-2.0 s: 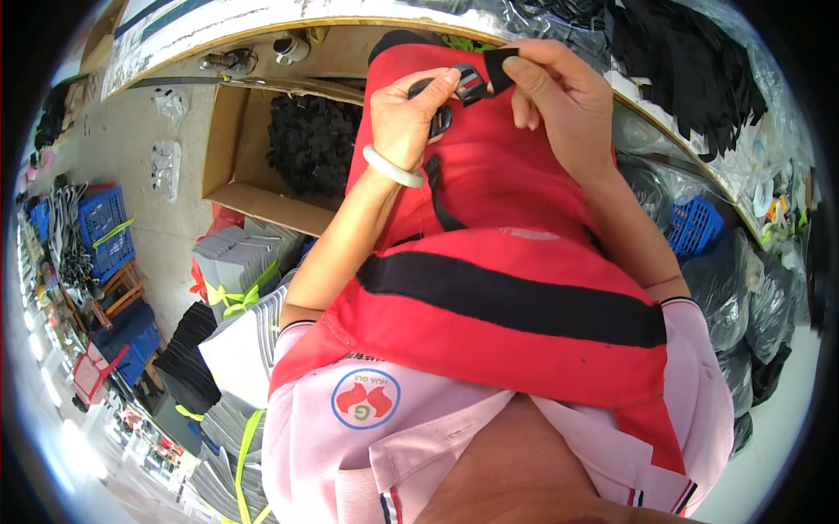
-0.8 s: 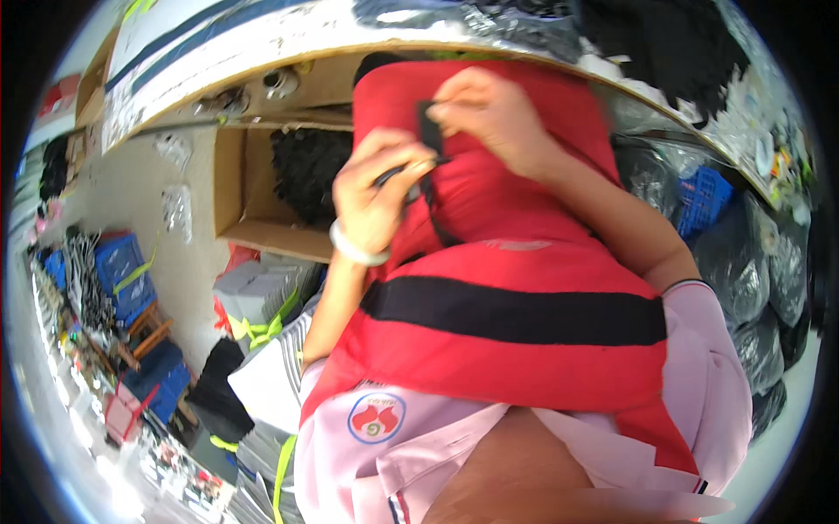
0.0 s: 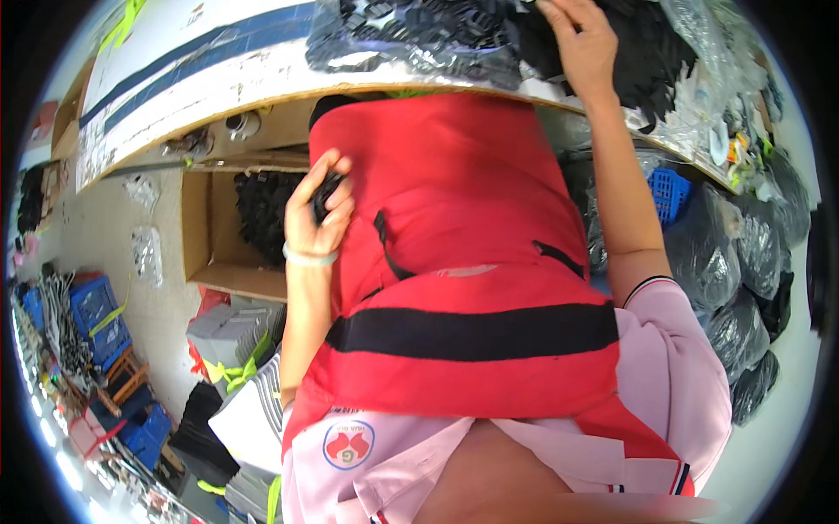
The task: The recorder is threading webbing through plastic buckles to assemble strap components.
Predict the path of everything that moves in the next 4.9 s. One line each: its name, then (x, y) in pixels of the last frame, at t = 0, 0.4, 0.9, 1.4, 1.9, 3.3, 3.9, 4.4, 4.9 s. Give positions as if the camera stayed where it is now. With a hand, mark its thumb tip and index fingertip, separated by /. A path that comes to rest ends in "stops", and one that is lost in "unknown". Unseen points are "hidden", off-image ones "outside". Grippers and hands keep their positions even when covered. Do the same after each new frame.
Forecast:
handful of black plastic buckles: (324, 196) (353, 180) (400, 196) (377, 200) (396, 199) (381, 187) (376, 196) (369, 191) (370, 208)
black webbing strap: hidden hidden (451, 174) (454, 182) (448, 172) (406, 168) (391, 177) (383, 173) (386, 179)
black plastic buckle: hidden hidden (392, 158) (387, 157) (400, 152) (388, 144) (383, 154) (378, 148) (382, 161)
left hand: (318, 172)/(333, 153) (357, 146)/(374, 121) (406, 158)/(394, 123) (374, 157)/(389, 167) (404, 166)/(407, 156) (384, 150)/(381, 140) (380, 159)/(376, 148) (373, 154)/(367, 143) (375, 172)/(370, 158)
right hand: (550, 5)/(553, 1) outside (418, 154)/(403, 142) (422, 159)/(406, 139) (421, 146)/(412, 131) (413, 160)/(419, 168) (402, 160)/(404, 172) (395, 165)/(396, 177) (397, 168)/(397, 177)

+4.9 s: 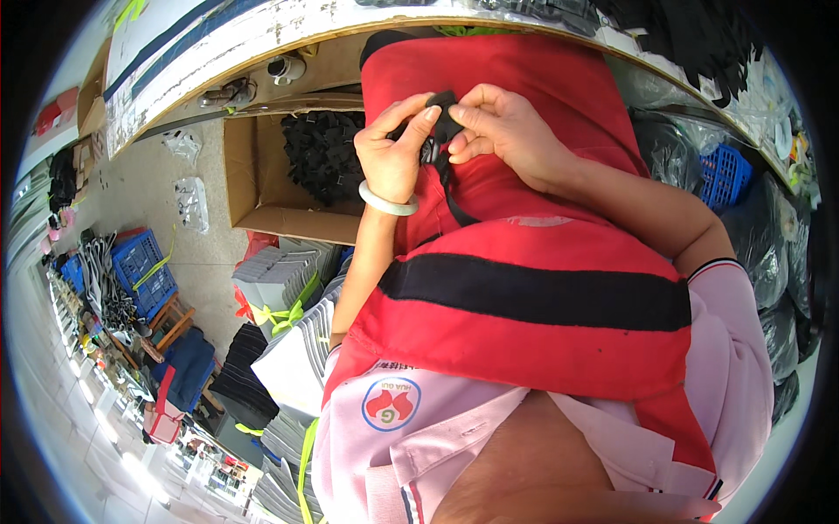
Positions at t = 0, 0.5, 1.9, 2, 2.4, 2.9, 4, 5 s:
handful of black plastic buckles: (429, 151) (431, 170) (417, 143) (423, 144) (433, 147) (441, 149) (410, 113) (400, 109)
black plastic buckle: (440, 101) (454, 129) hidden hidden hidden hidden hidden hidden
black webbing strap: hidden hidden hidden hidden hidden hidden (497, 109) (455, 82)
black plastic buckle: hidden hidden hidden hidden (440, 131) (458, 130) (440, 75) (432, 75)
left hand: (433, 113)/(427, 97) (441, 139)/(442, 127) (402, 98)/(430, 105) (406, 101)/(435, 108) (413, 101)/(443, 106) (453, 122)/(462, 126) (442, 95)/(442, 85) (430, 86)/(435, 80)
right hand: (458, 108)/(457, 118) (457, 110)/(455, 120) (432, 133)/(436, 139) (431, 129)/(434, 137) (445, 125)/(451, 132) (496, 103)/(481, 88) (471, 76)/(469, 97) (466, 82)/(467, 83)

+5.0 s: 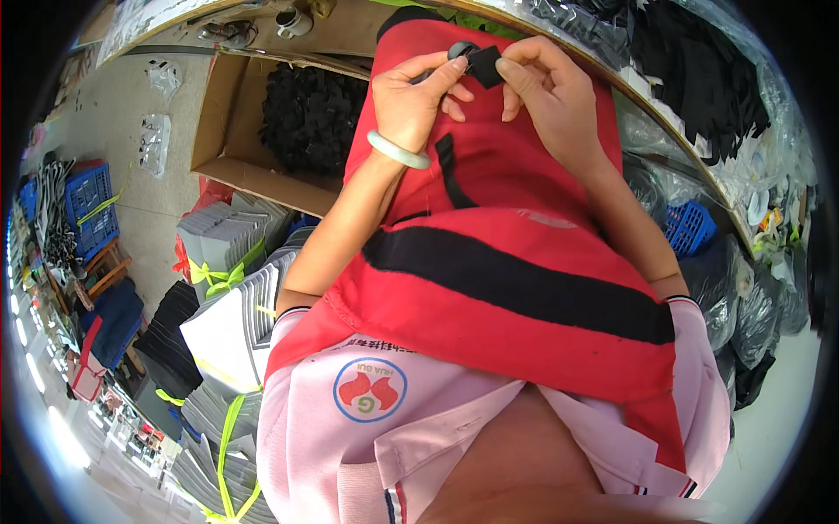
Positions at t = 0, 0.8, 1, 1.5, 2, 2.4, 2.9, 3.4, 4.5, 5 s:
handful of black plastic buckles: (419, 77) (429, 99) (429, 105) hidden hidden hidden hidden hidden hidden hidden
black webbing strap: (486, 67) (472, 83) (475, 89) (486, 84) hidden hidden hidden hidden hidden hidden
black plastic buckle: (463, 55) (472, 88) (476, 96) (486, 108) hidden hidden hidden hidden hidden hidden
black plastic buckle: hidden hidden hidden hidden hidden (395, 97) (468, 83) (477, 69) (479, 59) (476, 56)
black webbing strap: hidden hidden hidden hidden hidden hidden hidden outside (523, 97) (503, 56)
left hand: (458, 64)/(462, 61) (467, 98)/(471, 81) (467, 105)/(475, 91) (470, 113)/(480, 100) (323, 108)/(318, 95) (403, 106)/(396, 70) (457, 81)/(466, 97) (464, 64)/(472, 82) (471, 73)/(476, 59) (469, 51)/(477, 56)
right hand: (502, 69)/(500, 70) (491, 76)/(481, 78) (486, 81)/(482, 86) (495, 68)/(491, 71) (390, 64)/(389, 51) (415, 93)/(411, 94) (513, 73)/(509, 76) (651, 12)/(657, 6) (503, 47)/(488, 58) (523, 47)/(515, 46)

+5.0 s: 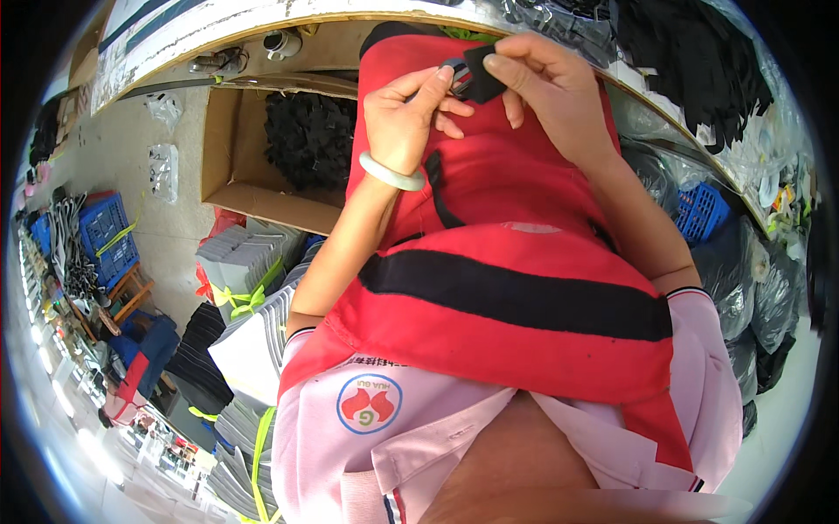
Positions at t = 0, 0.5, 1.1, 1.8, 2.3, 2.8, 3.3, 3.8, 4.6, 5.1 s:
black plastic buckle: (456, 75) (470, 88) (465, 121) hidden hidden hidden hidden hidden hidden hidden
black webbing strap: (482, 75) (470, 90) (465, 94) hidden hidden hidden hidden hidden hidden hidden
black plastic buckle: hidden hidden hidden (330, 122) (414, 99) (445, 100) (464, 80) (473, 78) (469, 106) (470, 88)
black webbing strap: hidden hidden hidden hidden hidden hidden (621, 53) (512, 138) (486, 135) (485, 118)
left hand: (447, 72)/(458, 74) (460, 102)/(466, 86) (447, 127)/(461, 121) (336, 130)/(336, 104) (415, 106)/(415, 98) (446, 110)/(450, 106) (459, 88)/(467, 96) (471, 97)/(473, 88) (449, 100)/(460, 91) (454, 95)/(455, 83)
right hand: (498, 67)/(491, 63) (491, 76)/(478, 82) (473, 78)/(481, 68) (682, 79)/(697, 78) (677, 43)/(683, 39) (709, 30)/(710, 29) (633, 16)/(627, 20) (505, 100)/(505, 113) (485, 96)/(475, 95) (499, 116)/(505, 130)

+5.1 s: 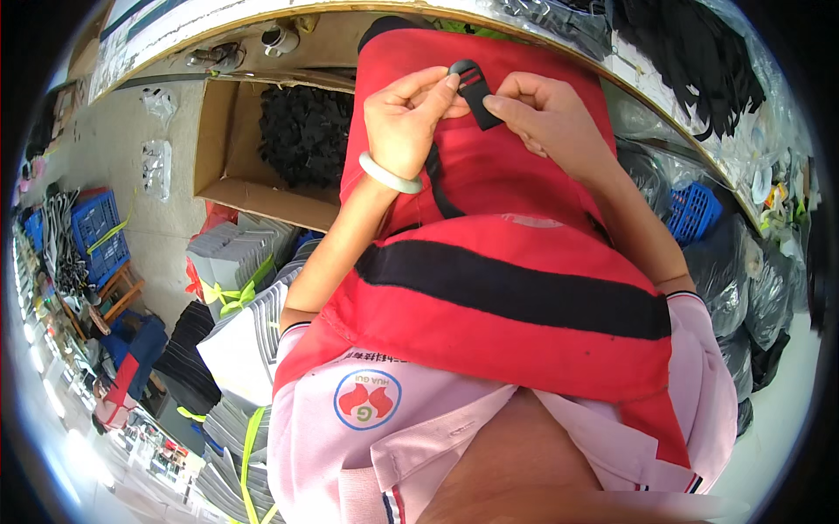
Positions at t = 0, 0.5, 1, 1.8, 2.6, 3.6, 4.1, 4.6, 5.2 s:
black plastic buckle: (467, 76) (479, 105) (456, 128) hidden hidden hidden hidden hidden hidden
black webbing strap: (481, 105) (473, 112) (456, 108) hidden hidden hidden hidden hidden hidden
handful of black plastic buckles: hidden hidden hidden hidden outside (507, 23) (495, 82) (481, 95) (492, 97)
black plastic buckle: hidden hidden hidden hidden hidden hidden (526, 65) (507, 64) (524, 69)
left hand: (451, 82)/(452, 71) (464, 111)/(472, 98) (435, 131)/(446, 121) outside outside outside (521, 69)/(527, 58) (495, 60)/(506, 72) (521, 72)/(523, 76)
right hand: (496, 102)/(501, 116) (492, 87)/(483, 96) (472, 85)/(469, 76) (457, 133)/(453, 130) (464, 124)/(460, 121) (554, 26)/(552, 12) (542, 64)/(522, 54) (666, 56)/(675, 59) (705, 55)/(708, 52)

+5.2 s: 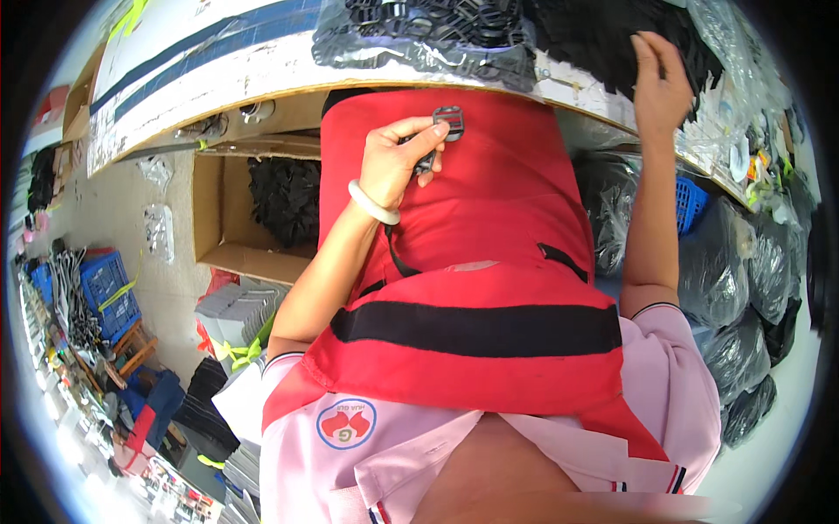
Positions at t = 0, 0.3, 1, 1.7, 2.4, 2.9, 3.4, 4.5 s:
handful of black plastic buckles: (423, 159) (413, 147) (404, 152) (397, 175) (396, 159) (390, 167) (380, 180) (353, 211)
black plastic buckle: (448, 123) (448, 119) (436, 120) (421, 132) (428, 136) (423, 135) (433, 182) hidden
black webbing strap: hidden (500, 171) (497, 150) (458, 177) (445, 158) (429, 157) (426, 171) hidden
left hand: (444, 129)/(450, 130) (444, 132)/(447, 126) (430, 139)/(426, 125) (404, 139)/(418, 140) (425, 144)/(425, 138) (418, 149)/(415, 136) (423, 192)/(427, 180) (372, 195)/(370, 160)
right hand: (632, 44)/(635, 38) (469, 123)/(467, 128) (461, 111)/(453, 119) (438, 129)/(425, 128) (445, 146)/(449, 139) (434, 140)/(435, 129) (434, 140)/(427, 141) (387, 158)/(390, 165)

